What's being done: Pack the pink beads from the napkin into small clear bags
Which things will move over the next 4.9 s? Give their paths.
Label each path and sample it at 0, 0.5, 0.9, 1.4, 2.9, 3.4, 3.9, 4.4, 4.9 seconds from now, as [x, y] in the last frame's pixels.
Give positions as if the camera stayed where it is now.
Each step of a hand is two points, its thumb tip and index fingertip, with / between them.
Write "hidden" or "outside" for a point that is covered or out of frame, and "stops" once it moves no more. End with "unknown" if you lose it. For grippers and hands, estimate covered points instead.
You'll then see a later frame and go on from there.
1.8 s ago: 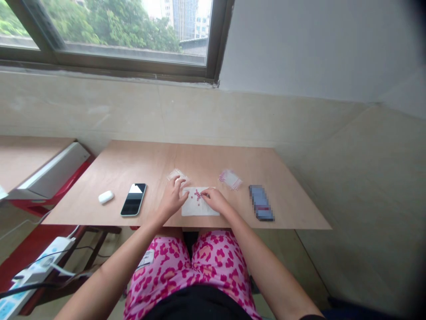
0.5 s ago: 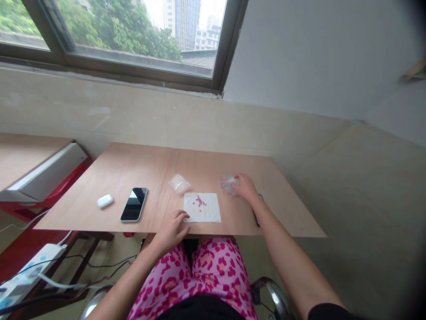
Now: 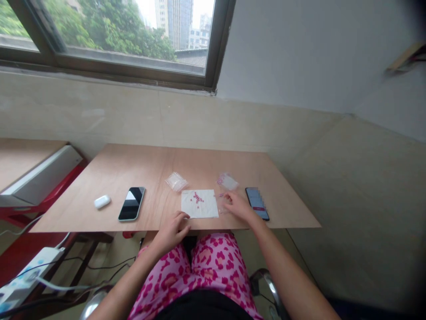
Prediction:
small clear plastic bag: [224, 202] [224, 199] [231, 202] [189, 219] [192, 228] [191, 226] stops
left hand: [188, 225]/[191, 220] [189, 225]/[191, 220] [191, 225]/[193, 223] [188, 214]/[185, 221] [194, 217]/[192, 230] [192, 225]/[189, 231] [189, 228]/[187, 232] [189, 220]/[187, 228] [199, 233]/[195, 214]
right hand: [224, 202]/[224, 199] [225, 210]/[224, 212] [225, 201]/[226, 204] [190, 220]/[194, 215] [190, 225]/[197, 222] [193, 229]/[197, 225] [193, 230]/[197, 226] [195, 225]/[189, 227] [196, 223]/[194, 231]

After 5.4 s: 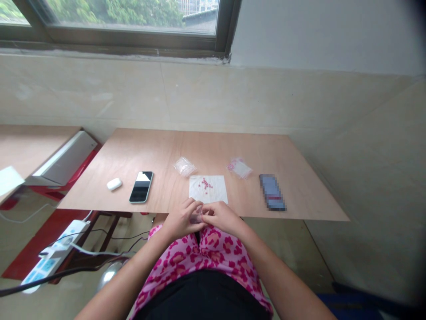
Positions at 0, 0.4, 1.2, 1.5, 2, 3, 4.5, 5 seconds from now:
small clear plastic bag: [198, 216] [196, 213] [198, 210] [198, 204] [199, 204] [200, 205] [208, 191] [209, 192]
left hand: [204, 222]/[205, 208] [203, 219]/[203, 206] [201, 219]/[201, 201] [195, 213]/[195, 201] [192, 212]/[193, 202] [207, 216]/[207, 199] [200, 193]/[198, 187] [201, 193]/[199, 188]
right hand: [201, 218]/[201, 221] [201, 215]/[203, 222] [199, 213]/[197, 214] [205, 205]/[202, 204] [206, 207]/[200, 201] [201, 210]/[198, 209] [211, 198]/[213, 183] [212, 200]/[213, 185]

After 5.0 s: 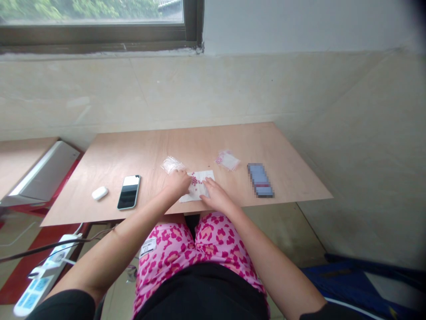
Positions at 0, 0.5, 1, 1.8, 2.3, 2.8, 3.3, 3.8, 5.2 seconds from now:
small clear plastic bag: [198, 188] [178, 166] hidden hidden hidden hidden hidden hidden hidden
small clear plastic bag: hidden hidden hidden [224, 158] [227, 160] [228, 160] [212, 172] [190, 220] [185, 218]
left hand: [190, 191]/[188, 186] [180, 165]/[180, 161] [172, 154]/[174, 150] [165, 171]/[180, 159] [174, 182]/[180, 162] [188, 214]/[194, 196] [188, 213]/[191, 208] [189, 211]/[186, 223] [184, 212]/[184, 222]
right hand: [201, 196]/[201, 181] [217, 158]/[214, 155] [211, 150]/[209, 151] [228, 165]/[226, 160] [229, 168]/[234, 159] [236, 162]/[234, 161] [216, 173]/[216, 171] [186, 218]/[192, 220] [187, 215]/[186, 221]

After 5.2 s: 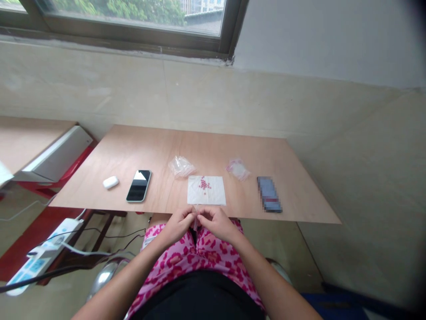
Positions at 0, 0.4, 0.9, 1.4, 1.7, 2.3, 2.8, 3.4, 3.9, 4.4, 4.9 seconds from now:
small clear plastic bag: [196, 220] [199, 219] [197, 218] [198, 220] [198, 220] [197, 218] [196, 220] [197, 216] [199, 217] [198, 212] [200, 207]
left hand: [195, 214]/[195, 223] [201, 215]/[194, 222] [200, 217]/[196, 223] [199, 216]/[195, 223] [198, 217]/[195, 224] [194, 218]/[191, 224] [194, 217]/[189, 223] [203, 226]/[202, 206] [196, 224]/[203, 207] [191, 220]/[197, 204] [189, 209]/[189, 194]
right hand: [198, 217]/[197, 223] [200, 217]/[199, 223] [197, 218]/[200, 221] [200, 217]/[199, 221] [200, 217]/[199, 223] [200, 219]/[200, 220] [199, 222]/[195, 224] [202, 219]/[196, 224] [205, 215]/[199, 221] [202, 219]/[199, 212] [205, 214]/[201, 203]

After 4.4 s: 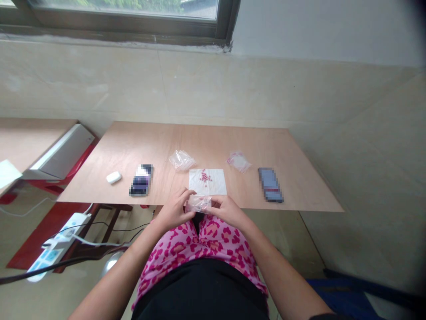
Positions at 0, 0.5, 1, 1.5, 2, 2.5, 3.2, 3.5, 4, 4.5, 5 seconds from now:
small clear plastic bag: [199, 204] [201, 199] [198, 210] [198, 209] [200, 189] [199, 181] [199, 179] [199, 177] [195, 178] [186, 162] [184, 158]
left hand: [192, 211]/[197, 196] [190, 201]/[190, 187] [204, 224]/[205, 199] [203, 221]/[204, 202] [198, 199]/[194, 187] [202, 189]/[197, 183] [202, 189]/[195, 181] [201, 189]/[198, 180] [197, 188]/[194, 181] [181, 147]/[191, 156] [178, 161]/[178, 150]
right hand: [202, 210]/[200, 204] [206, 205]/[202, 195] [199, 216]/[198, 215] [197, 214]/[194, 216] [208, 189]/[205, 185] [212, 166]/[205, 164] [211, 168]/[205, 166] stops

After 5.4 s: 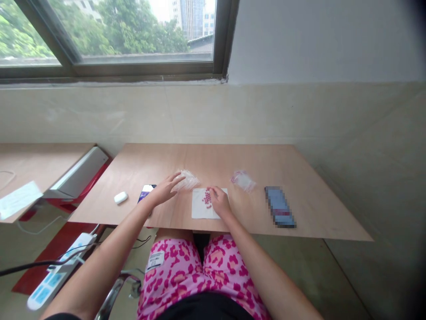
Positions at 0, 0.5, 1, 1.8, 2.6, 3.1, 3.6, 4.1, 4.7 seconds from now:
small clear plastic bag: hidden hidden [240, 179] [206, 230] [203, 222] [200, 237] [200, 237] [200, 235] [202, 234]
left hand: [177, 191]/[185, 178] [181, 190]/[180, 176] [193, 214]/[196, 212] [201, 222]/[201, 214] [195, 216]/[192, 210] [203, 226]/[199, 241] [203, 229]/[201, 243] stops
right hand: [212, 190]/[207, 190] [225, 186]/[221, 183] [240, 185]/[243, 179] [208, 230]/[205, 218] [204, 221]/[205, 226] [199, 233]/[200, 237] [198, 239]/[204, 238] [200, 236]/[203, 240] [202, 233]/[204, 239]

